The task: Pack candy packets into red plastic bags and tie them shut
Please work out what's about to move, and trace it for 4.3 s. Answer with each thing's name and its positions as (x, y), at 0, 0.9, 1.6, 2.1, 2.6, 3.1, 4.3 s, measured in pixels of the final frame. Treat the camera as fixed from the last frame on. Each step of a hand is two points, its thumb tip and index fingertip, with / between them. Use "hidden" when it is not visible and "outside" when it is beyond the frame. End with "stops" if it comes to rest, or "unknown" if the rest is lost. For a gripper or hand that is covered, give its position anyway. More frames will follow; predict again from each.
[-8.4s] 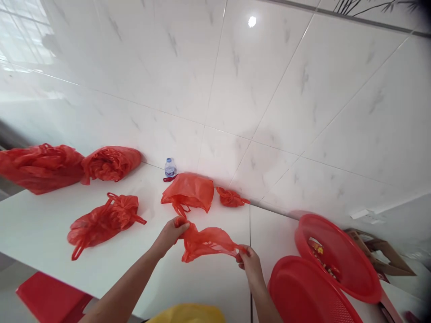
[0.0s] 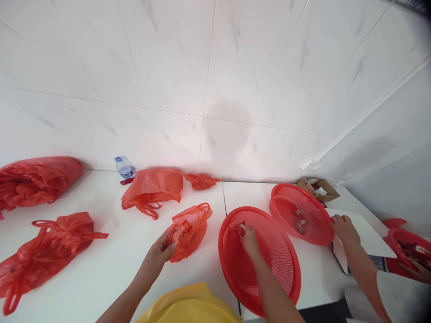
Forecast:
red plastic bag: (189, 233) (188, 231) (184, 233) (187, 223) (179, 230) (180, 268) (186, 253)
red and yellow candy packets: (241, 230) (183, 232) hidden hidden hidden hidden hidden
left hand: (177, 241)/(179, 227) (177, 246)/(175, 226) (174, 242)/(173, 222) (158, 243)/(164, 236) (153, 230)/(157, 213) (169, 240)/(181, 225) (178, 242)/(181, 244)
right hand: (243, 236)/(242, 226) (191, 221)/(187, 229) (202, 209)/(203, 206) (221, 232)/(228, 236) (208, 221)/(210, 224) (176, 244)/(176, 241) (191, 236)/(184, 236)

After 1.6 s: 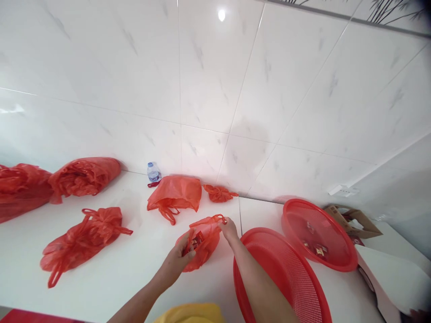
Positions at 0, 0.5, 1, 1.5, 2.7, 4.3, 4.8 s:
red plastic bag: (201, 242) (206, 232) (201, 237) (201, 276) (204, 263) (197, 269) (197, 263)
handful of small candy packets: (197, 240) (204, 230) (197, 238) hidden hidden hidden hidden
left hand: (194, 248)/(193, 229) (180, 246)/(185, 241) (180, 232)/(183, 217) (193, 245)/(205, 232) (197, 250)/(199, 253) (197, 271)/(196, 270) (183, 273)/(185, 265)
right hand: (219, 221)/(220, 218) (239, 248)/(246, 254) (229, 234)/(230, 237) (200, 250)/(199, 248) (209, 246)/(203, 245) unknown

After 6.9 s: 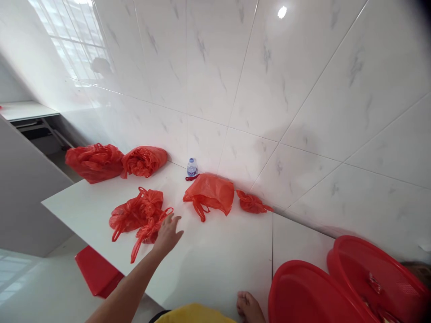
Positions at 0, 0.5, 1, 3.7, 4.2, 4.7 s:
red plastic bag: (207, 196) (208, 196) (229, 263) (229, 276) (223, 276) (224, 245)
left hand: (180, 231)/(181, 219) (205, 215)/(204, 210) (217, 282)/(219, 284) (200, 273)/(208, 265) (211, 270)/(214, 263) (204, 249)/(214, 242)

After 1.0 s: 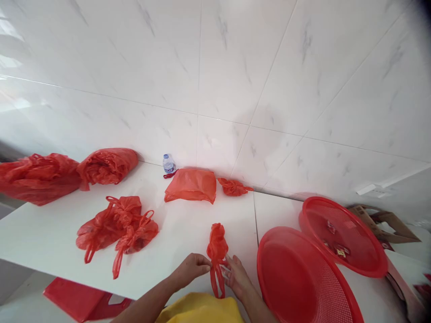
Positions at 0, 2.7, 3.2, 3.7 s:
red plastic bag: (217, 249) (218, 261) (214, 262) (210, 235)
left hand: (209, 269)/(211, 271) (192, 266)/(200, 257) (203, 260)/(206, 253) (192, 243)/(201, 234)

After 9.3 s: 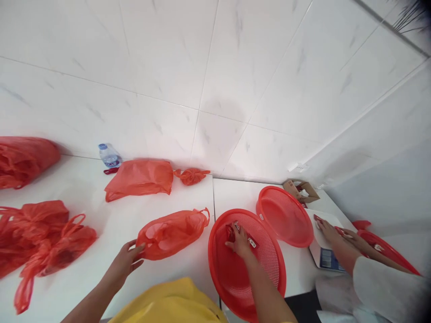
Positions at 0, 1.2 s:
handful of red and gold candy packets: (234, 231) (219, 245)
left hand: (147, 241)/(142, 240) (153, 241)/(148, 227)
right hand: (229, 244)/(233, 225) (219, 248)/(219, 240)

